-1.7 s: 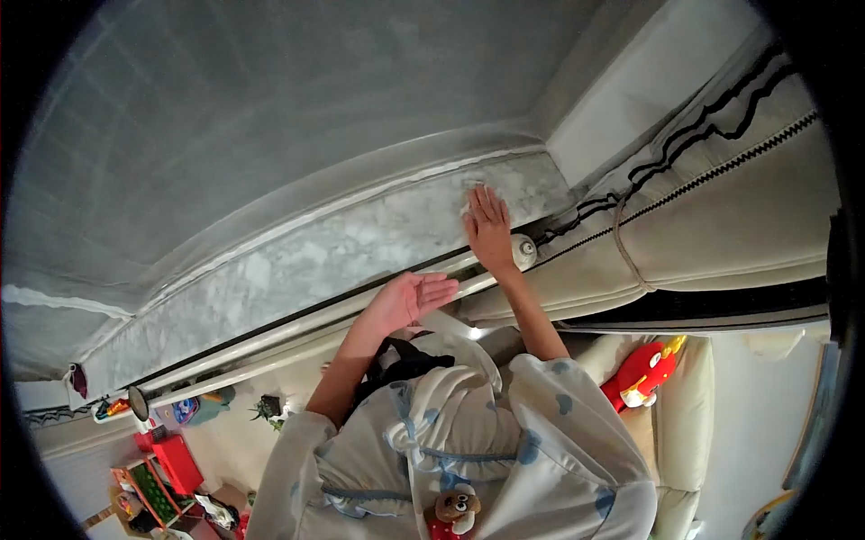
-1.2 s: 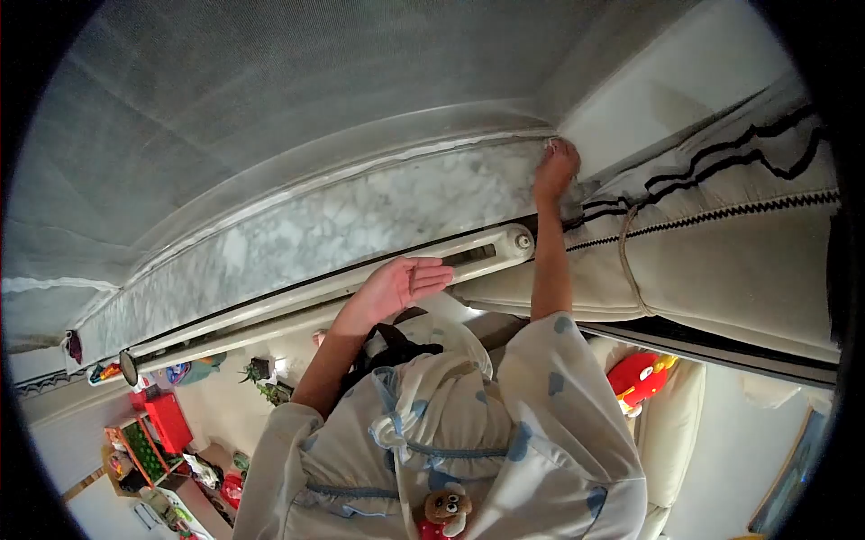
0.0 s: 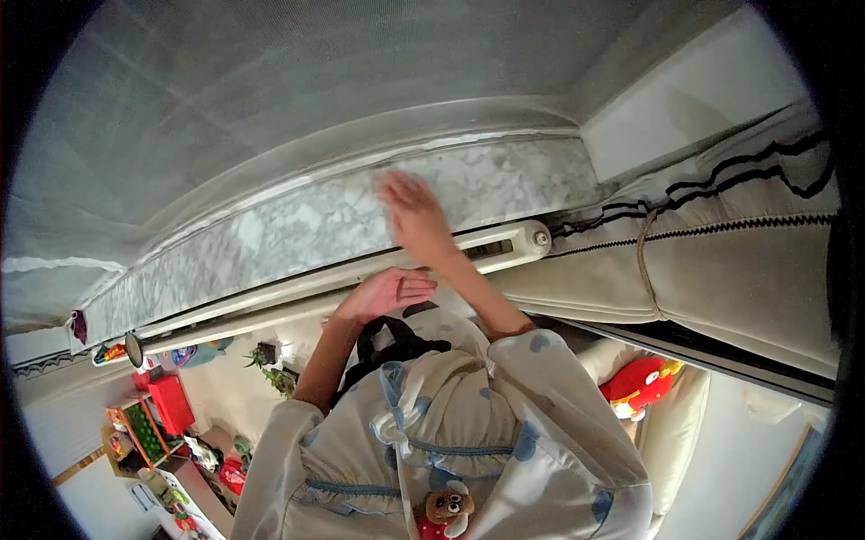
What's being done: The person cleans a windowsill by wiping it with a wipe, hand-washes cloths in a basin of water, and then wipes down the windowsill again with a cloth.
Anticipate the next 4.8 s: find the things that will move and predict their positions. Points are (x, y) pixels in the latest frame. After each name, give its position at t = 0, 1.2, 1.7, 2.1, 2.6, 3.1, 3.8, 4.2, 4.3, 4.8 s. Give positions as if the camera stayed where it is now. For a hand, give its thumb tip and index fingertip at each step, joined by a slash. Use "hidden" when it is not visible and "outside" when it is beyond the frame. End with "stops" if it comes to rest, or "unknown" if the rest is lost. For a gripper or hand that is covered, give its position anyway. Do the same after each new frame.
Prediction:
dirty white wipe: (385, 184) (581, 165) (481, 178) (587, 187) (615, 185) (595, 186) (568, 219) (484, 231) (449, 241) (272, 285)
left hand: (405, 268)/(428, 278) (403, 269)/(428, 274) (383, 263)/(402, 257) (390, 265)/(410, 262) (401, 264)/(421, 265) (407, 264)/(427, 265) (401, 263)/(422, 263) (394, 268)/(414, 266) (377, 271)/(397, 266) (262, 325)/(276, 312)
right hand: (403, 210)/(395, 184) (559, 183)/(573, 165) (472, 215)/(482, 185) (577, 183)/(603, 183) (605, 192)/(616, 191) (588, 187)/(591, 185) (554, 219)/(564, 210) (489, 235)/(495, 221) (456, 241)/(461, 228) (278, 287)/(274, 275)

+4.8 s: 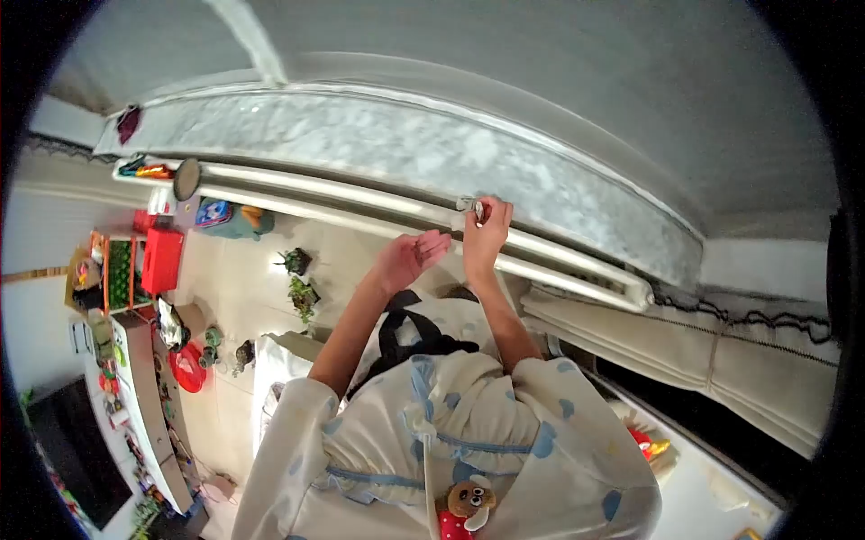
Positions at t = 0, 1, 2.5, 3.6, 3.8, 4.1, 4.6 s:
dirty white wipe: (470, 207) (244, 164) (203, 102) (162, 116) (160, 141) (152, 138) (160, 147)
left hand: (416, 237)/(437, 233) (257, 216)/(271, 207) (181, 187)/(187, 183) (169, 185)/(180, 175) (171, 179)/(179, 173) (165, 194)/(169, 202) (178, 193)/(185, 210)
right hand: (474, 212)/(483, 200) (252, 160)/(249, 155) (210, 115)/(203, 106) (174, 118)/(166, 118) (175, 133)/(164, 136) (161, 135)/(148, 141) (164, 155)/(160, 155)

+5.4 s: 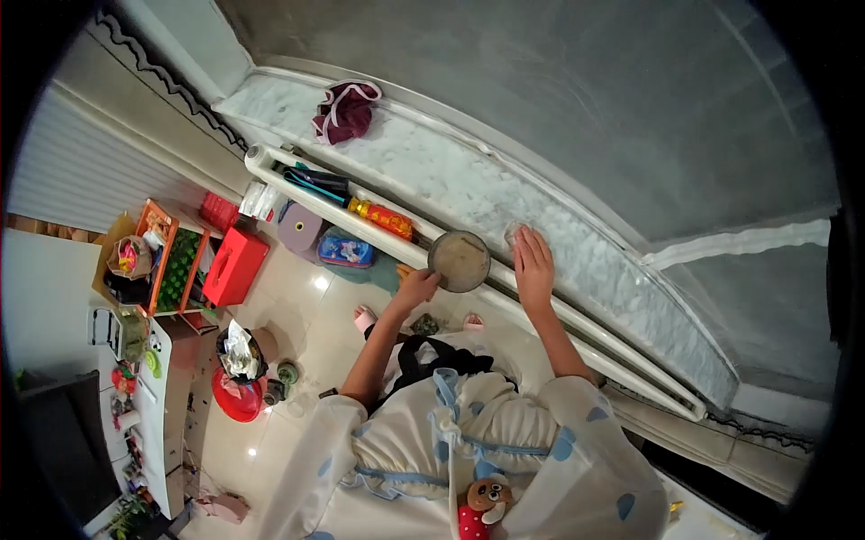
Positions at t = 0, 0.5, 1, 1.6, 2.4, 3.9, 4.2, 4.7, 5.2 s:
dirty white wipe: (518, 235) (382, 164) (341, 156) (241, 106) (217, 102) (251, 76) (257, 85) (252, 79) (222, 111)
round shallow dark-rimmed dish: (459, 261) (366, 259) (274, 248) (236, 198) (217, 159) (238, 153) (237, 153) (238, 150) (238, 136)
left hand: (439, 272)/(436, 287) (344, 273)/(348, 287) (260, 267)/(263, 280) (222, 213)/(225, 225) (204, 171)/(206, 179) (222, 160)/(220, 170) (221, 162)/(219, 171) (222, 159)/(222, 168) (225, 146)/(228, 152)
right hand: (516, 247)/(515, 231) (387, 177)/(385, 160) (347, 171)/(338, 160) (243, 116)/(242, 106) (216, 118)/(212, 108) (241, 97)/(249, 81) (248, 104)/(256, 88) (248, 96)/(249, 83) (224, 122)/(220, 113)

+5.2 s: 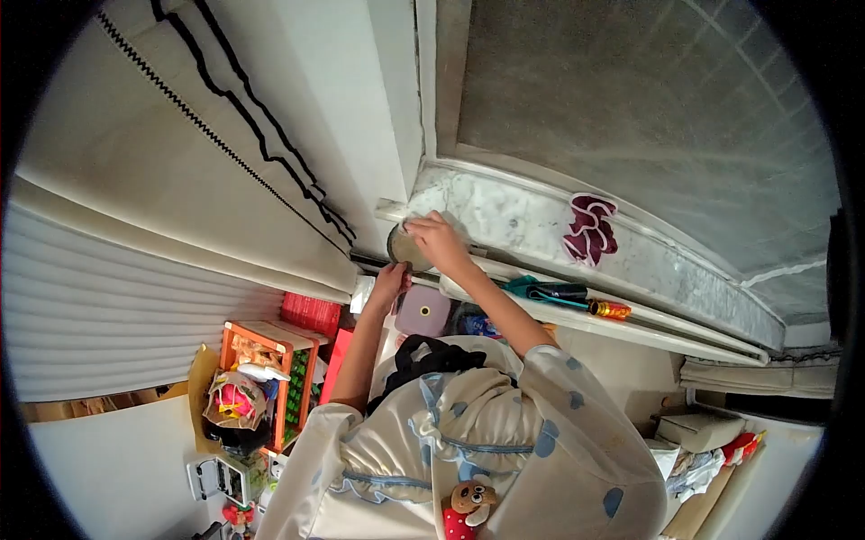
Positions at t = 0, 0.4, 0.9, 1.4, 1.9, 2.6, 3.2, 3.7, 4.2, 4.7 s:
dirty white wipe: (409, 221) (444, 201) (448, 194) (426, 174) (400, 221) (446, 209) (432, 201) (429, 172) (423, 167) (541, 210)
round shallow dark-rimmed dish: (412, 246) (412, 244) (414, 245) (409, 243) (408, 244) (408, 245) (418, 247) (424, 250) (421, 252) (438, 249)
left hand: (403, 262)/(408, 268) (398, 261)/(404, 269) (401, 262)/(405, 269) (398, 262)/(403, 269) (401, 258)/(406, 265) (397, 264)/(402, 272) (407, 264)/(412, 271) (410, 267)/(415, 273) (408, 269)/(412, 275) (424, 263)/(428, 270)
right hand: (418, 237)/(408, 225) (448, 198)/(443, 180) (449, 214)/(445, 200) (428, 190)/(421, 181) (410, 237)/(401, 229) (446, 220)/(436, 211) (440, 214)/(432, 203) (437, 184)/(435, 175) (425, 185)/(426, 178) (531, 219)/(534, 208)

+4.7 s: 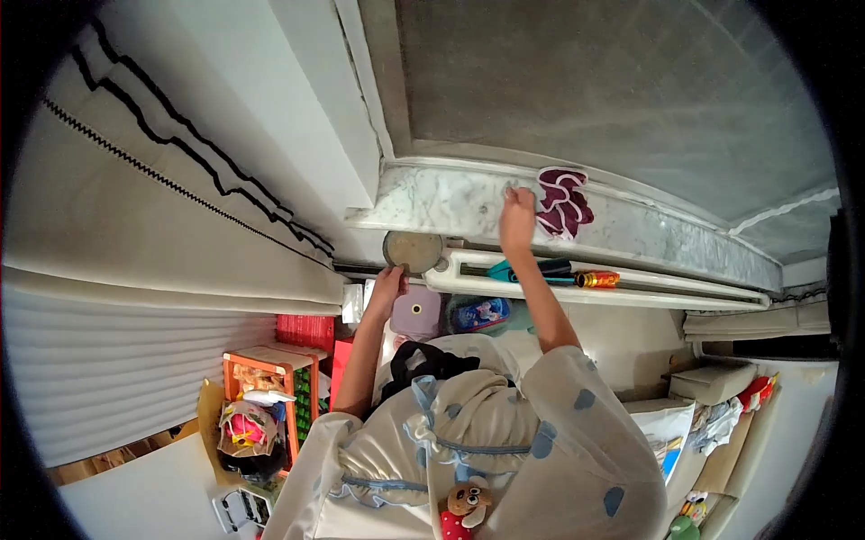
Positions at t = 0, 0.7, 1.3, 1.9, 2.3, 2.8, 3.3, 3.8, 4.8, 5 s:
dirty white wipe: (511, 190) (432, 260) (379, 301) (385, 425) (390, 456) (404, 450) stops
round shallow dark-rimmed dish: (412, 248) (411, 262) (365, 366) (430, 484) (430, 503) (411, 473) (406, 475) (394, 432) (355, 360) (355, 360)
left hand: (400, 265)/(406, 271) (400, 281)/(406, 288) (377, 383)/(386, 381) (446, 481)/(448, 474) (443, 497)/(444, 493) (426, 472)/(425, 475) (420, 471)/(424, 472) (406, 436)/(411, 435) (363, 371)/(374, 371) (384, 384)/(390, 381)
right hand: (500, 202)/(501, 190) (428, 259)/(431, 253) (364, 322)/(360, 317) (383, 464)/(381, 460) (399, 482)/(397, 474) (409, 439)/(413, 437) (402, 427)/(406, 425) (409, 409)/(413, 408) (379, 350)/(382, 358) (383, 347)/(375, 363)

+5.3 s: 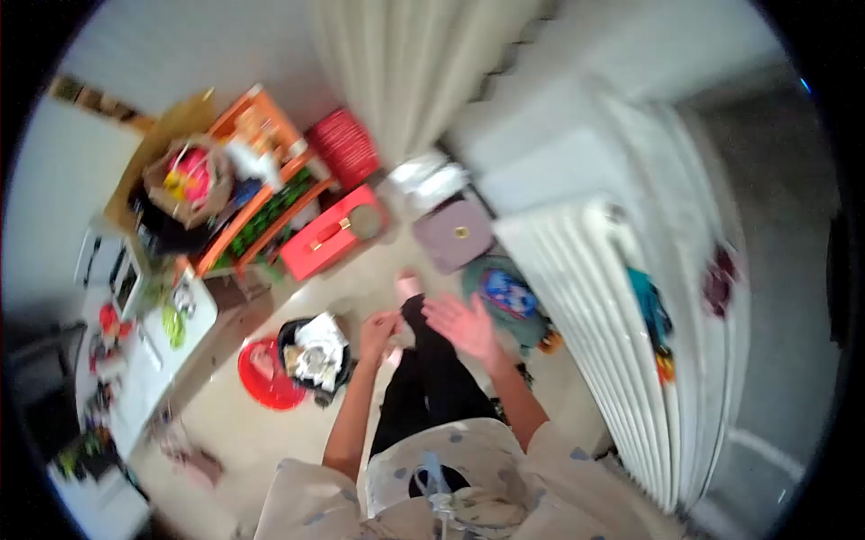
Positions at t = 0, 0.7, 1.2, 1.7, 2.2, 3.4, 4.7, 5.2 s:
maroon cloth with white trim: (720, 279) (722, 283) (607, 272) (337, 440) (302, 454) (278, 371) (286, 376) (282, 368)
left hand: (396, 313)/(399, 317) (663, 328)/(658, 330) (552, 334)/(545, 311) (321, 468)/(321, 451) (295, 470)/(297, 461) (273, 392)/(266, 393) (283, 384)/(280, 374) (281, 385)/(279, 385)
right hand: (476, 294)/(440, 293) (727, 306)/(742, 299) (639, 297)/(639, 295) (340, 463)/(332, 464) (307, 474)/(289, 467) (269, 367)/(266, 368) (286, 396)/(286, 390) (271, 366)/(267, 364)

